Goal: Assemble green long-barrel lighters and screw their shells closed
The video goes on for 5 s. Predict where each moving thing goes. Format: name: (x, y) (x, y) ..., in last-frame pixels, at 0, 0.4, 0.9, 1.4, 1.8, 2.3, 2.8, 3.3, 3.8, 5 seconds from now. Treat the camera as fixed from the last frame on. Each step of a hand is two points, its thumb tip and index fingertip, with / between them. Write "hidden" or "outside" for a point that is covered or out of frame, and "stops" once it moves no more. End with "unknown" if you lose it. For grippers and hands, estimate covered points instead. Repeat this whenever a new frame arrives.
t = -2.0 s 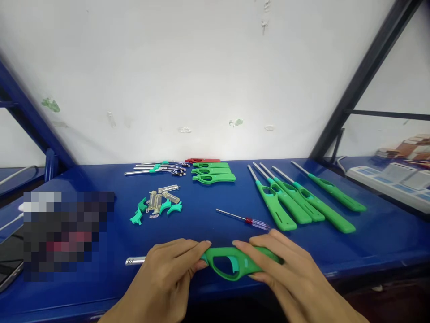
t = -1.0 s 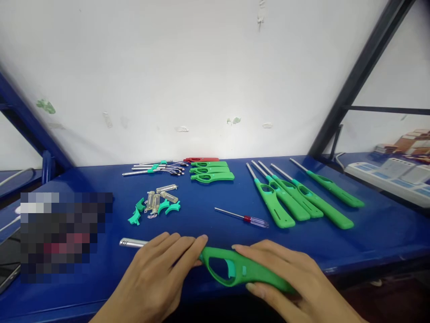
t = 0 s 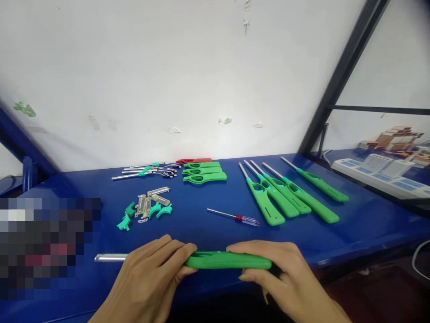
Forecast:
green long-barrel lighter: (195, 260) (197, 259) (200, 262) (195, 256) (189, 257) (184, 263) (201, 248) stops
left hand: (186, 258)/(199, 250) (186, 259)/(207, 242) (199, 270)/(216, 253) (194, 266)/(213, 242) (191, 267)/(211, 244) (176, 253)/(193, 228) (167, 236)/(174, 210) (153, 203)/(155, 211) (152, 202)/(153, 212) (208, 236)/(202, 257)
right hand: (238, 271)/(229, 256) (239, 267)/(229, 254) (234, 272)/(219, 260) (244, 248)/(231, 244) (247, 245)/(238, 243) (251, 242)/(242, 241) (249, 244)/(241, 243) (250, 214)/(243, 211) (247, 221)/(243, 218) (251, 221)/(248, 214)

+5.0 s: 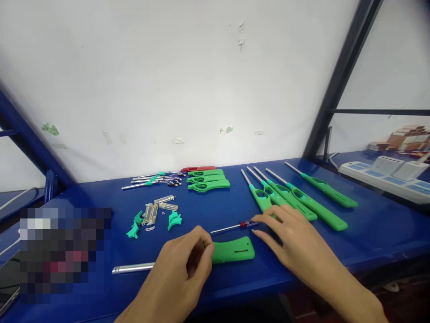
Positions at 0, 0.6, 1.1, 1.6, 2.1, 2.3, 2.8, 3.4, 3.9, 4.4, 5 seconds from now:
green long-barrel lighter: (214, 253) (214, 253) (214, 253) (214, 253) (214, 253) (214, 253) (214, 253) (214, 253) (189, 259) (191, 257) (198, 254)
small screwdriver with red and purple handle: (242, 225) (239, 211) (247, 216) (242, 219) (243, 219) (243, 220) (245, 222) (258, 220) (252, 222) (251, 218) (253, 217)
tiny screw: hidden (212, 241) (208, 241) (214, 249) (216, 250) (216, 251) (221, 254) (252, 242) hidden hidden (247, 240)
left hand: (212, 244)/(206, 264) (210, 237)/(212, 241) (212, 236)/(217, 239) (219, 245)/(220, 246) (219, 249)/(222, 251) (219, 249)/(222, 251) (224, 250)/(225, 245) (246, 242)/(256, 232) (243, 242)/(250, 241) (242, 250)/(249, 234) (217, 258)/(229, 243)
right hand: (256, 228)/(252, 221) (249, 208)/(249, 207) (261, 199)/(260, 193) (253, 202)/(253, 196) (259, 203)/(254, 198) (258, 203)/(251, 198) (254, 204)/(247, 192) (257, 207)/(241, 202) (253, 211)/(239, 209) (248, 207)/(233, 197) (256, 200)/(243, 204)

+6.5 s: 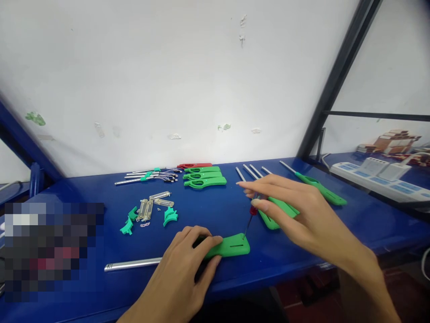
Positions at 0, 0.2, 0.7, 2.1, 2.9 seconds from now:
small screwdriver with red and purple handle: (253, 212) (250, 219) (248, 216) (251, 216) (246, 219)
right hand: (253, 201)/(237, 189) (251, 208)/(235, 208) (243, 209)/(233, 202) (248, 206)/(236, 203) (243, 219)/(225, 196)

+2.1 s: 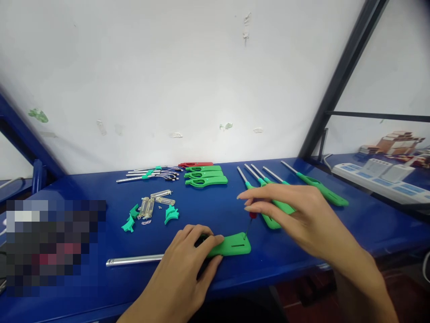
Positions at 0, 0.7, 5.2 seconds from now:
green long-barrel lighter: (193, 251) (193, 251) (259, 192)
small screwdriver with red and purple handle: (253, 215) (248, 218) (247, 201)
left hand: (214, 252)/(227, 241) (214, 252)/(226, 239) (207, 186)/(206, 176)
right hand: (250, 205)/(238, 202) (245, 218)/(227, 195) (250, 209)/(245, 204)

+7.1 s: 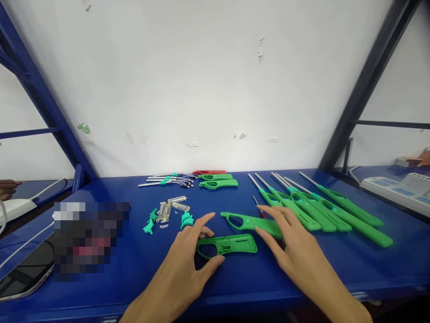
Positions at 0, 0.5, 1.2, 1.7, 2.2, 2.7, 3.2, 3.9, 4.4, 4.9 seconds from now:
green lighter shell cover half: (253, 224) (247, 203) stops
green lighter shell base half: (226, 245) (222, 245) (225, 243) (225, 255) (224, 256) (224, 257) (224, 257) (225, 257) stops
metal barrel with teal collar and wires: hidden hidden (167, 178) (164, 185) (174, 260) (173, 266) (173, 266) (174, 266) (175, 265) (177, 264)
left hand: (214, 254)/(213, 214) (168, 196)/(172, 196) (170, 187)/(171, 179) (170, 189)/(171, 184) (185, 258)/(192, 255) (184, 262)/(193, 267) (183, 265)/(191, 271) (185, 260)/(190, 274) (184, 265)/(195, 266) (189, 265)/(198, 251)
right hand: (261, 227)/(257, 210) (253, 239)/(247, 217) (245, 261)/(248, 257) (252, 260)/(240, 249) (252, 262)/(239, 246) (251, 262)/(240, 250) (253, 262)/(241, 254) (253, 262)/(241, 252) (234, 259)/(230, 260) (236, 258)/(234, 262)

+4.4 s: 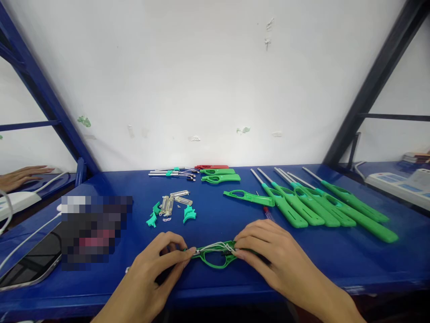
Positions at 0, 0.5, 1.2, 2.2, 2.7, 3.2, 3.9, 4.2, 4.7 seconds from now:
metal barrel with teal collar and wires: (178, 257) (181, 256) (176, 254) (179, 253) (179, 253) (199, 247) (177, 253) (178, 248) (178, 248)
teal plastic trigger: (189, 216) (189, 216) (189, 216) (190, 215) (187, 216) (213, 260) (220, 254) (223, 252) (223, 251)
left hand: (187, 257)/(198, 258) (192, 257)/(201, 244) (215, 241)/(217, 248) (183, 217)/(185, 214) (177, 217)/(182, 214) (200, 253)/(212, 255) (206, 248)/(219, 251) (209, 247)/(219, 251) (213, 246)/(223, 239)

